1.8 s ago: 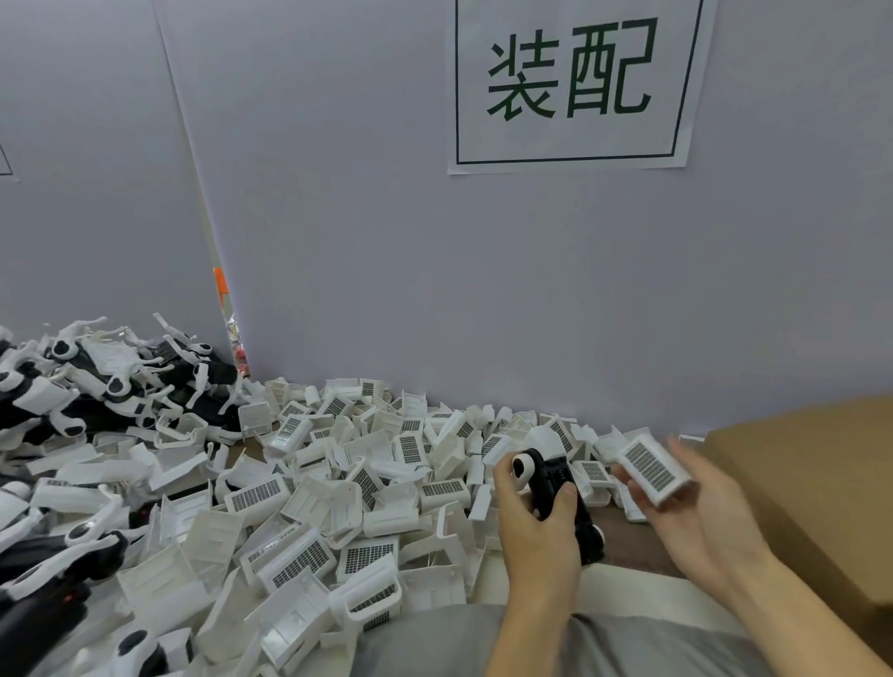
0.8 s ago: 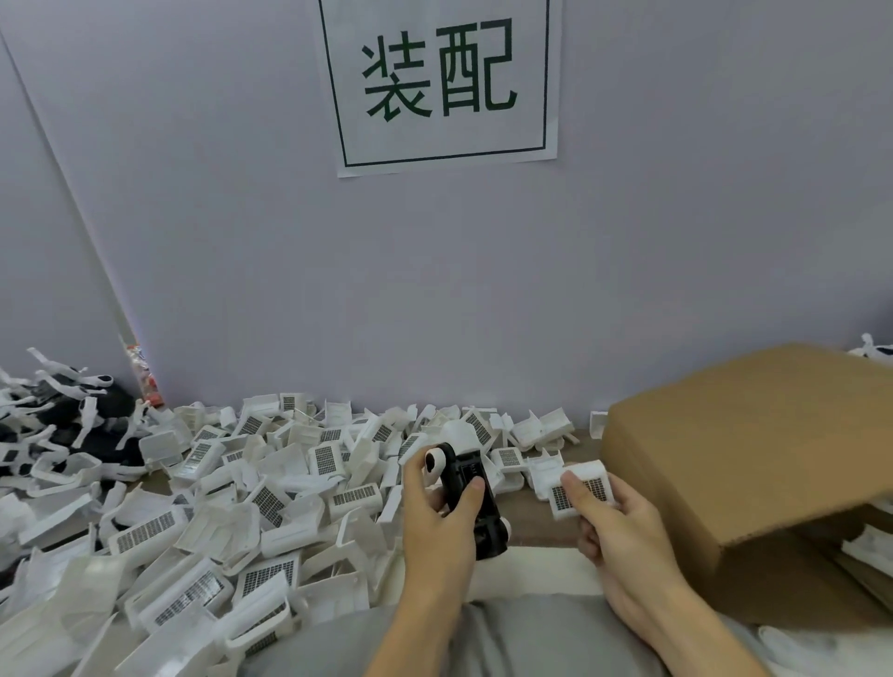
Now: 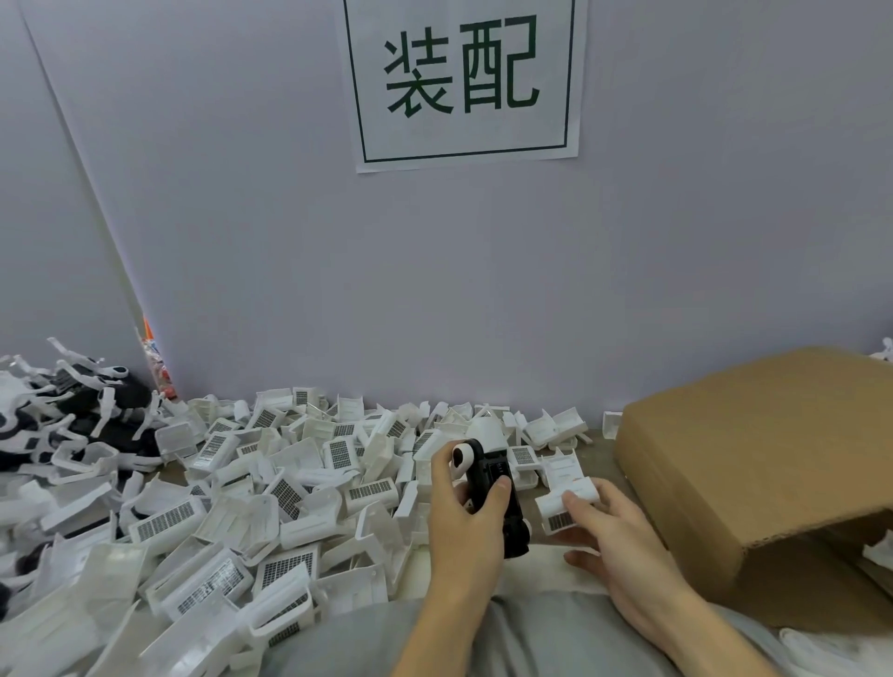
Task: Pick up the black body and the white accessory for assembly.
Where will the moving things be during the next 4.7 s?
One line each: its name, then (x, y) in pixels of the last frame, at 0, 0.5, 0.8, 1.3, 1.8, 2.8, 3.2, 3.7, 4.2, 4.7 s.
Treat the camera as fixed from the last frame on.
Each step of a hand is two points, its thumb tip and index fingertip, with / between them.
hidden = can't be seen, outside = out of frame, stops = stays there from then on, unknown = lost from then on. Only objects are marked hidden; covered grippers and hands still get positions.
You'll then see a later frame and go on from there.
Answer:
black toy robot dog body with white legs: (494, 494) (499, 495) (501, 495) (512, 498) (528, 508) (526, 505) (522, 504) (534, 510) (540, 511) (542, 523)
white cover with black grid pattern: (567, 507) (556, 511) (547, 502) (557, 487) (548, 490) (536, 498) (528, 496) (538, 510) (542, 517) (542, 521)
left hand: (503, 475)/(476, 444) (506, 475)/(477, 440) (510, 478)/(483, 442) (496, 469)/(494, 438) (514, 481)/(530, 437) (503, 482)/(519, 438) (529, 476)/(513, 439) (536, 489)/(517, 443) (536, 478)/(538, 456) (527, 479)/(528, 449)
right hand: (559, 497)/(551, 490) (549, 504)/(564, 467) (541, 497)/(550, 478) (550, 485)/(559, 466) (535, 489)/(541, 473) (518, 501)/(522, 496) (527, 492)/(515, 475) (544, 490)/(520, 494) (551, 480)/(526, 473) (543, 478)/(516, 496)

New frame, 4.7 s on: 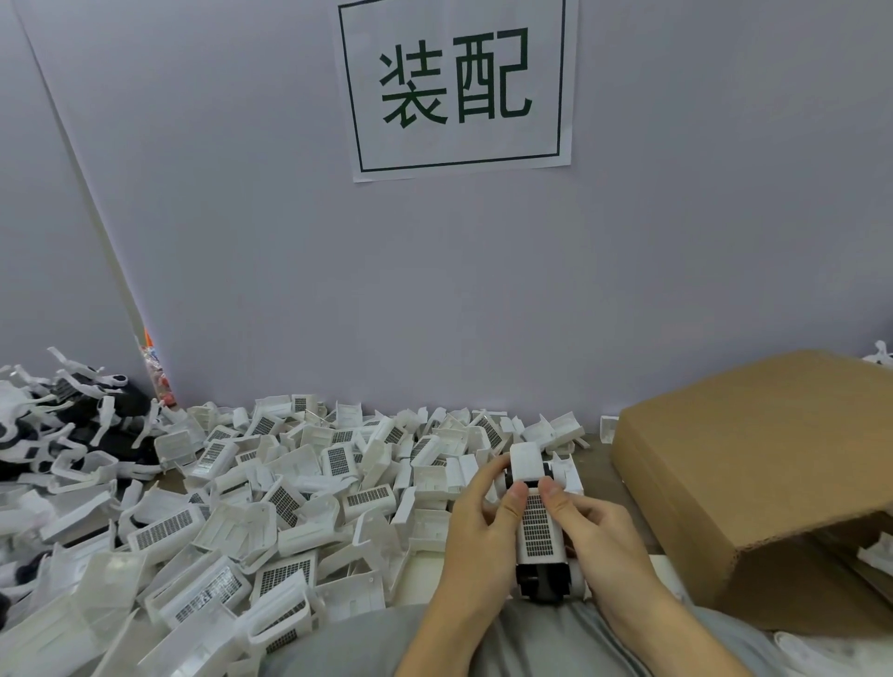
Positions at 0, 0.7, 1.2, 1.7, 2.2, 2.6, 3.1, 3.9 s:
black toy robot dog body with white legs: (537, 528) (549, 516) (532, 506) (528, 497) (510, 480) (544, 477) (546, 496) (542, 498)
white cover with black grid pattern: (537, 526) (547, 511) (531, 503) (526, 490) (511, 470) (541, 461) (555, 474) (539, 483)
left hand: (523, 485)/(523, 454) (542, 493)/(511, 460) (520, 496)/(506, 471) (524, 498)/(502, 469) (526, 484)/(473, 444) (491, 466)/(496, 460) (498, 468)/(497, 437) (482, 473)/(498, 456)
right hand: (538, 483)/(512, 501) (558, 471)/(525, 493) (539, 489)/(518, 494) (537, 490)/(518, 485) (529, 491)/(529, 472) (533, 490)/(561, 461) (581, 467)/(546, 486) (570, 485)/(554, 474)

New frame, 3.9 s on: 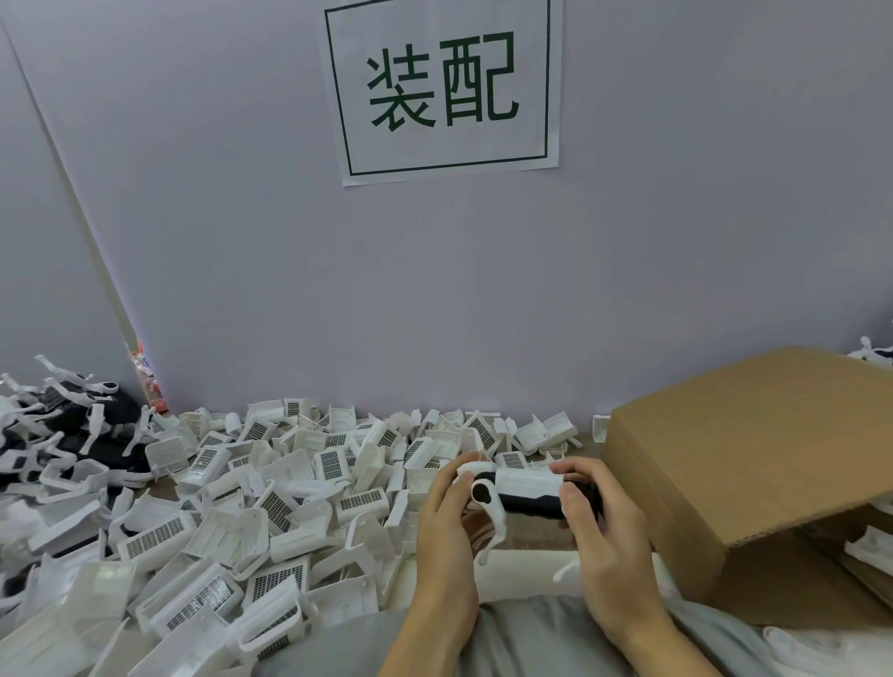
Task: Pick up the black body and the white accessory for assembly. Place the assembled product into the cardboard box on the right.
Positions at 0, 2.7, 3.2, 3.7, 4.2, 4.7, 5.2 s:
black toy robot dog body with white legs: hidden hidden hidden hidden (384, 395) (520, 483) (539, 468)

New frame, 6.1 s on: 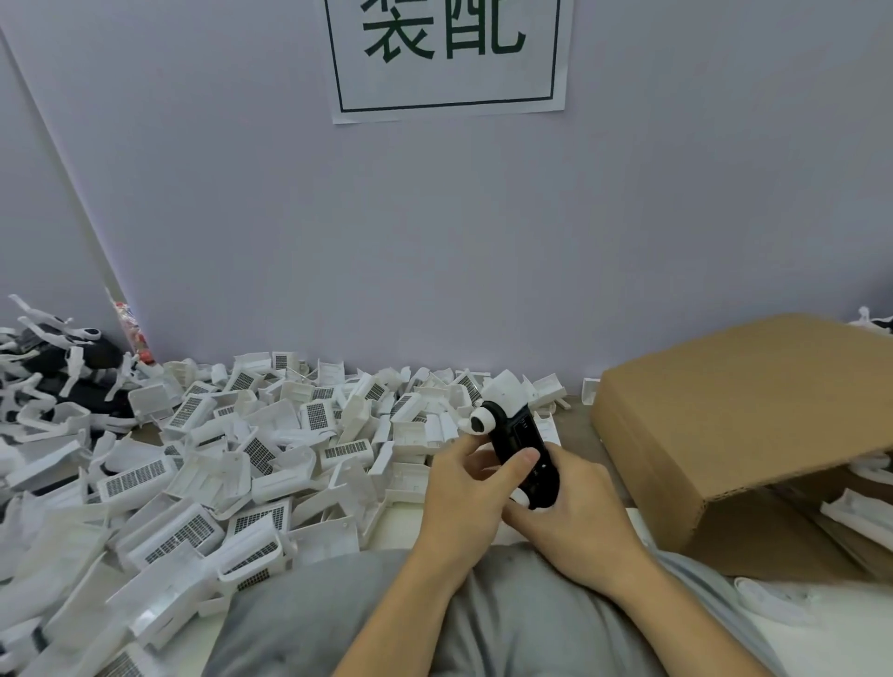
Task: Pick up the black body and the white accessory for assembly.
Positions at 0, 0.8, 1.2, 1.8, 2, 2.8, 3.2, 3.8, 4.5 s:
black toy robot dog body with white legs: (520, 449) (533, 471) (536, 466) (533, 466) (536, 468) (491, 440) (492, 440) (477, 447) (499, 441)
left hand: (530, 453)/(524, 436) (503, 495)/(542, 476) (518, 487)/(543, 466) (514, 484)/(541, 463) (517, 484)/(540, 459) (470, 430)/(493, 434) (475, 427)/(483, 434) (470, 447)/(478, 439) (507, 442)/(484, 456)
right hand: (500, 497)/(497, 463) (517, 457)/(534, 435) (521, 446)/(541, 426) (528, 446)/(540, 419) (542, 434)/(548, 414) (502, 471)/(499, 458) (495, 473)/(494, 451) (541, 439)/(522, 411) (545, 484)/(517, 460)

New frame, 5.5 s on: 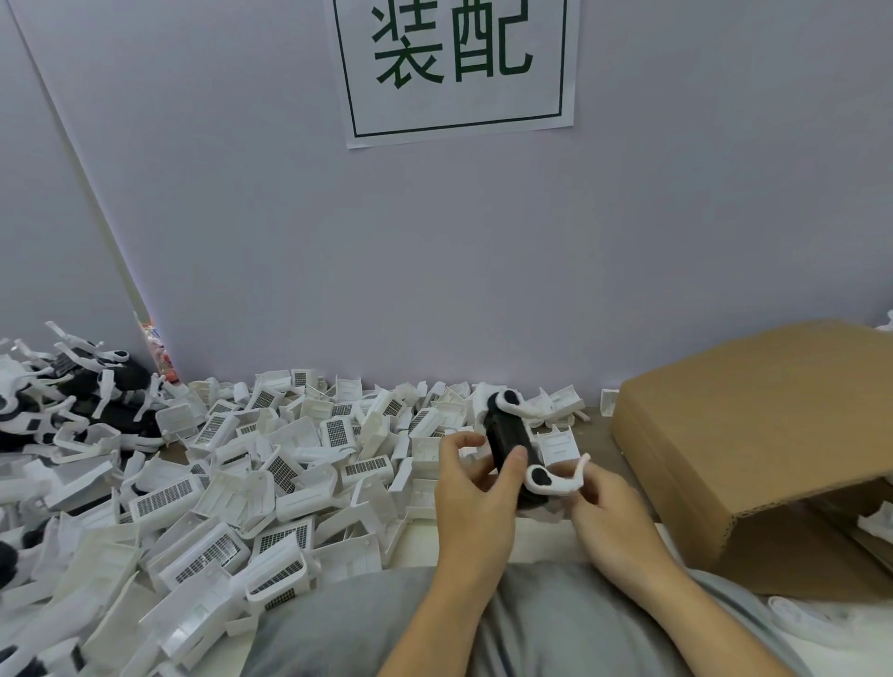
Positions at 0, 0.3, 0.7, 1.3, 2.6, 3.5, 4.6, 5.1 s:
black toy robot dog body with white legs: (513, 449) (492, 462) (493, 455) (517, 460) stops
left hand: (518, 452)/(492, 442) (494, 454)/(515, 448) (486, 447)/(495, 440) (510, 458)/(507, 447) stops
right hand: (561, 491)/(536, 484) (533, 473)/(524, 470) (522, 475)/(519, 467) (525, 495)/(520, 504) (524, 505)/(511, 492) (536, 514)/(515, 492) (532, 510)/(512, 486) (526, 502)/(512, 476)

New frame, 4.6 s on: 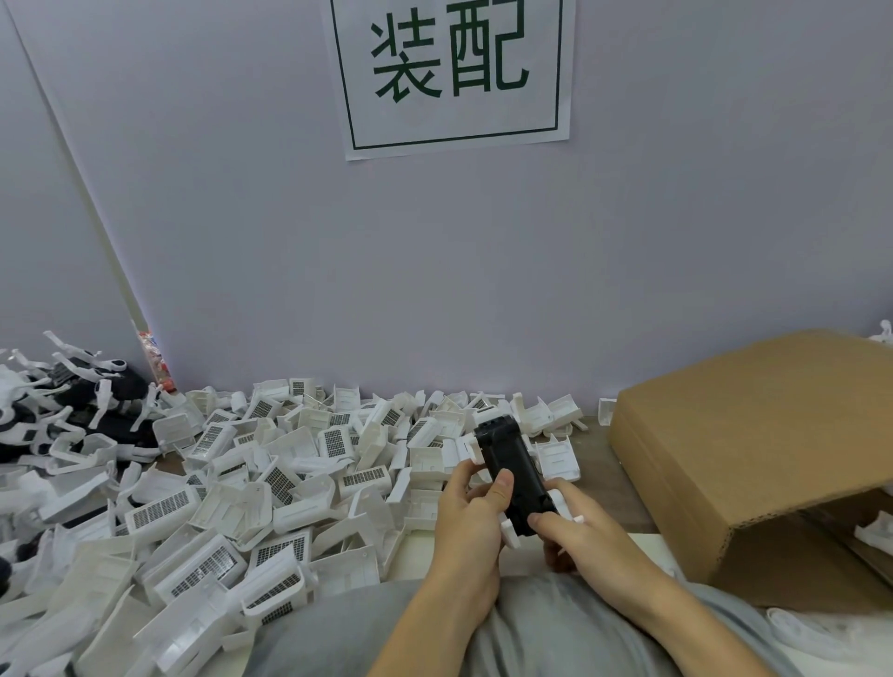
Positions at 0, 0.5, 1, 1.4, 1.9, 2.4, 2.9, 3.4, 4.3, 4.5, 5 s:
black toy robot dog body with white legs: (515, 472) (514, 471) (516, 474) (515, 472) (514, 470) (489, 472) (505, 470) (515, 466) (531, 458) (525, 460) (498, 461)
left hand: (509, 477)/(504, 464) (507, 476)/(502, 461) (510, 476)/(494, 463) (508, 475)/(496, 462) (507, 471)/(500, 458) (495, 461)/(486, 464) (484, 464)/(480, 466) (478, 454)/(455, 427) (483, 448)/(491, 437) (478, 440)/(468, 440) (459, 456)/(450, 444)
right hand: (530, 522)/(510, 497) (524, 513)/(510, 487) (528, 512)/(509, 490) (534, 523)/(511, 498) (528, 513)/(511, 496) (519, 516)/(524, 453) (525, 494)/(546, 451) (554, 455)/(552, 446) (578, 455)/(559, 456) (569, 455)/(557, 469) (540, 468)/(540, 514)

